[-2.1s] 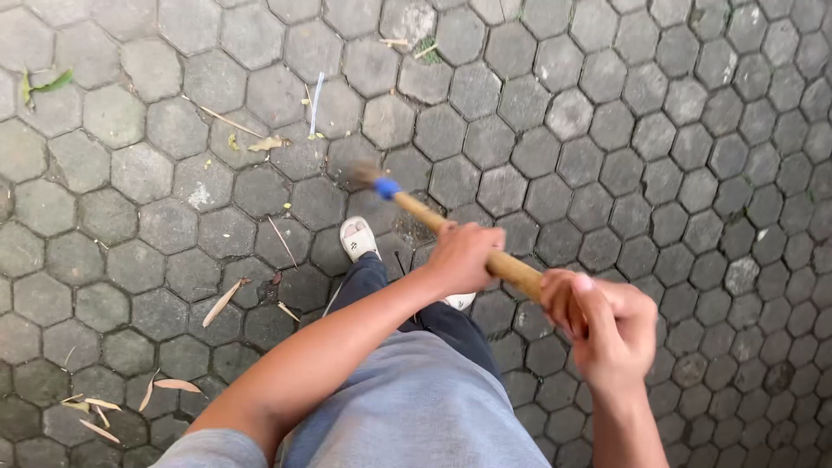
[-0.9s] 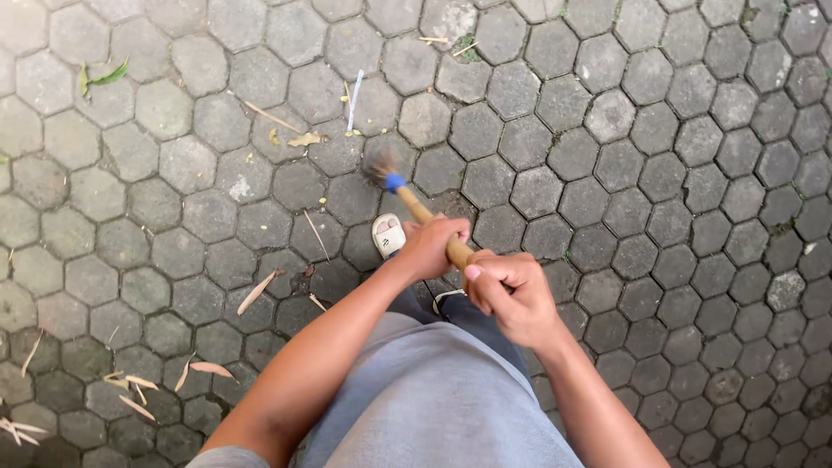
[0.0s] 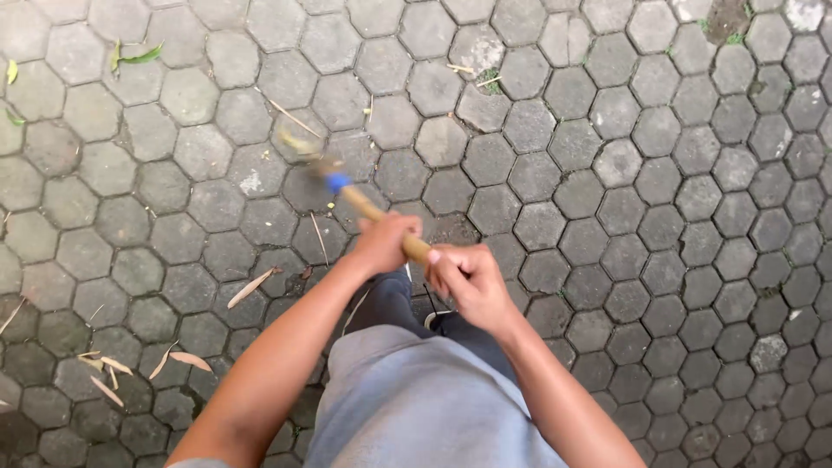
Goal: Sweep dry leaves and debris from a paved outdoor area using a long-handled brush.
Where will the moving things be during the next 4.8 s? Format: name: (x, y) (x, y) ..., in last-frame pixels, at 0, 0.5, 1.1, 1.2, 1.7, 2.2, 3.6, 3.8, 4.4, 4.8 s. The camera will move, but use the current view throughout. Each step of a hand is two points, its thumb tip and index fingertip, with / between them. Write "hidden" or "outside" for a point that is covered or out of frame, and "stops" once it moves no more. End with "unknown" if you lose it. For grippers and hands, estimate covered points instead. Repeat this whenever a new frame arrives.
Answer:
long-handled broom with blue collar: (372, 213) (480, 175) (514, 108) (579, 75) (574, 63) (585, 85) (603, 64) (627, 66) (632, 65) (636, 80)
yellowish dry leaf: (295, 142) (222, 266) (206, 262) stops
left hand: (409, 251)/(413, 239) (516, 224)/(519, 214) (559, 148)/(558, 125) (612, 129)/(617, 102) (588, 118)/(593, 102) (623, 128)/(624, 115) (615, 120)/(617, 109) (629, 124)/(639, 110) (632, 120)/(639, 109) (629, 133)/(632, 127)
right hand: (432, 253)/(447, 288) (557, 227)/(558, 273) (728, 60)/(733, 113) outside (680, 65)/(700, 99) (758, 58)/(768, 112) (722, 114)/(724, 152) (743, 102)/(741, 143) (760, 111)/(754, 151) (723, 104)/(720, 139)

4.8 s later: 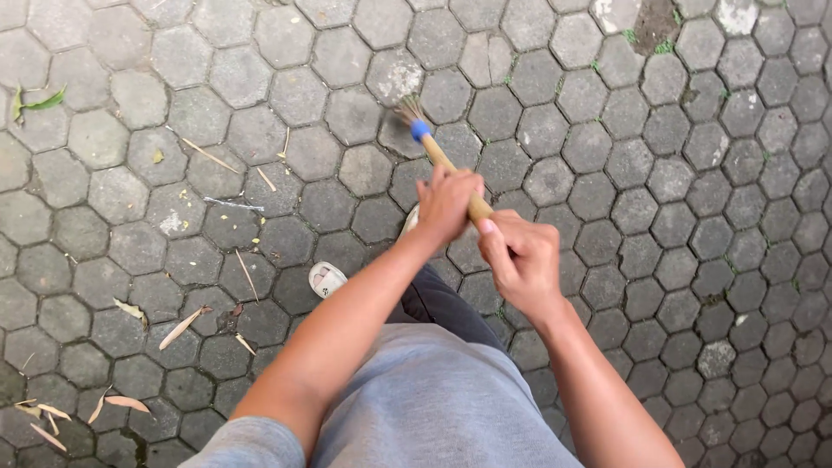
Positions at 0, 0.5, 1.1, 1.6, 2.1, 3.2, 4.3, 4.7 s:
long-handled broom with blue collar: (445, 165) (454, 145) (474, 139) (406, 163) (338, 194) (129, 329) (129, 259) (84, 253)
left hand: (475, 202)/(475, 197) (482, 191)/(484, 180) (504, 194)/(515, 177) (462, 203)/(462, 180) (394, 221)/(381, 210) (234, 304)/(226, 292) (246, 253)/(230, 245) (208, 232)/(197, 215)
right hand: (486, 215)/(492, 248) (513, 221)/(513, 258) (619, 191)/(600, 243) (562, 152)/(561, 206) (343, 238)/(375, 265) (168, 324)/(212, 352) (88, 335)/(143, 353) (65, 192)/(116, 229)

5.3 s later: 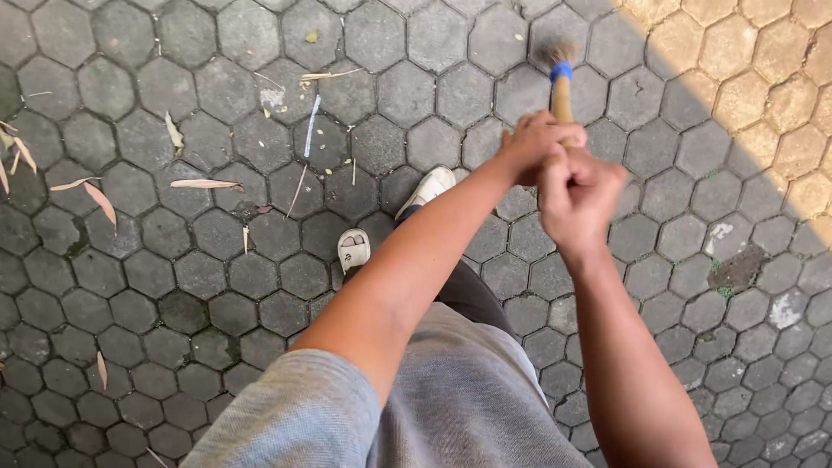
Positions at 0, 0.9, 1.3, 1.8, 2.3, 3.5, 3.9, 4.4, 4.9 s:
long-handled broom with blue collar: (563, 112) (474, 200) (254, 327) (215, 417) (120, 250) outside outside outside outside
left hand: (578, 164)/(580, 152) (515, 230)/(504, 224) (352, 265)/(337, 259) (266, 336)/(255, 341) (201, 182)/(193, 191) (31, 323)/(10, 324) outside outside outside
right hand: (564, 147)/(561, 186) (506, 258)/(518, 295) (308, 396)/(345, 393) (153, 429)/(213, 413) (110, 336)/(138, 303) outside outside outside outside

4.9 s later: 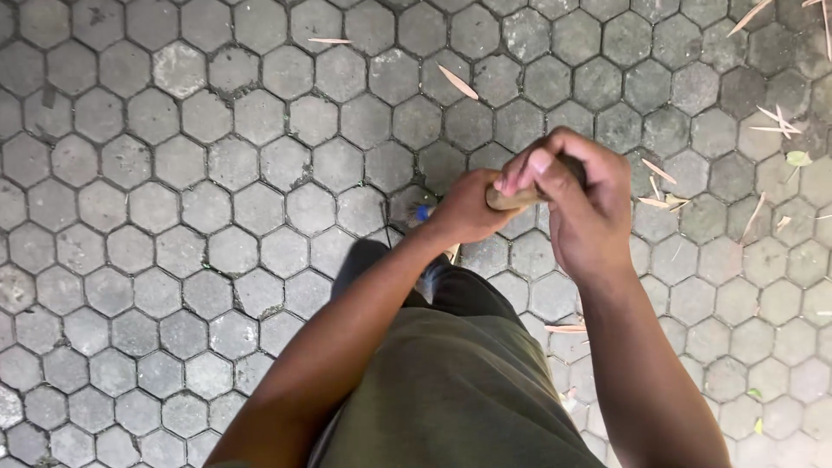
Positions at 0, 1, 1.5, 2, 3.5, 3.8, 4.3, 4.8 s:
long-handled broom with blue collar: (468, 205) outside outside outside outside outside outside outside
left hand: (526, 214)/(519, 199) outside outside outside outside outside outside outside
right hand: (537, 158)/(531, 183) outside outside outside outside outside outside outside

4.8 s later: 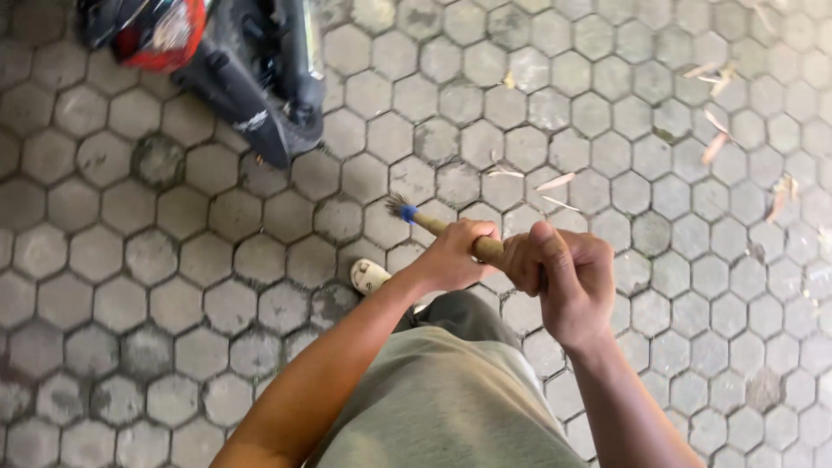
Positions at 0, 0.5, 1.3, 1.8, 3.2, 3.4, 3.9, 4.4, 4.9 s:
long-handled broom with blue collar: (442, 230) (393, 331) (102, 290) (71, 190) (445, 253) (487, 251) (527, 260) (453, 319) (382, 380)
orange-brown dry leaf: hidden (252, 152) (252, 152) (240, 144) (435, 252) stops
left hand: (501, 262)/(488, 251) (438, 352)/(438, 343) (184, 319)/(179, 314) (149, 243)/(147, 228) (457, 315)/(463, 304) (491, 329)/(498, 314) (480, 351)/(481, 331) (378, 376)/(391, 372) (308, 386)/(320, 396)
right hand: (548, 224)/(536, 285) outside/(430, 452) (113, 362)/(94, 408) (3, 220)/(22, 248) (491, 306)/(454, 343) (587, 352)/(535, 367) (638, 391)/(591, 365) outside/(427, 441) outside/(333, 433)

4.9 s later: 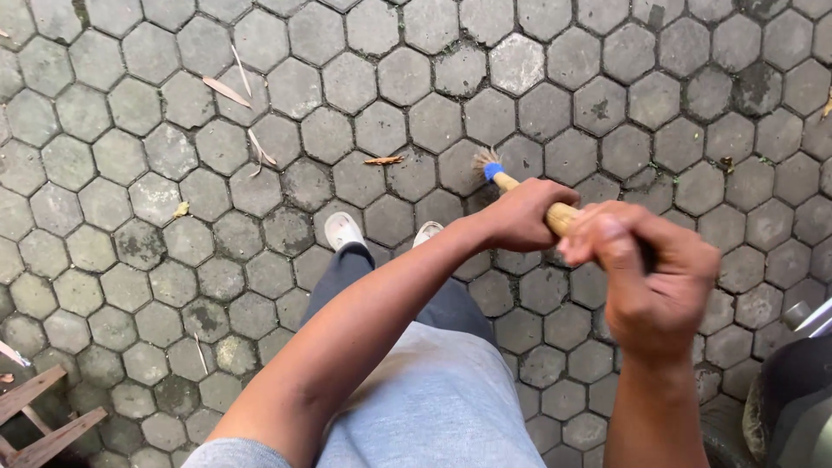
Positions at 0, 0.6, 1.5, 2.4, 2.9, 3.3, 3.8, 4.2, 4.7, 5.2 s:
long-handled broom with blue collar: (517, 191) (315, 132) (200, 121) (234, 141) (87, 104) (74, 112) outside outside outside outside
orange-brown dry leaf: (383, 160) (383, 160) (383, 160) (383, 160) outside (242, 145) (242, 145) (242, 145) (242, 145) (152, 149)
left hand: (566, 239)/(569, 219) (379, 189)/(376, 173) (292, 175)/(293, 157) (317, 207)/(324, 185) (234, 164)/(225, 143) (193, 147)/(187, 126) (127, 57)/(117, 39) outside outside outside
right hand: (624, 215)/(596, 251) (299, 157)/(312, 196) (169, 108)/(180, 161) (181, 143)/(191, 191) (23, 63)/(53, 142) (4, 106)/(43, 149) outside outside outside outside

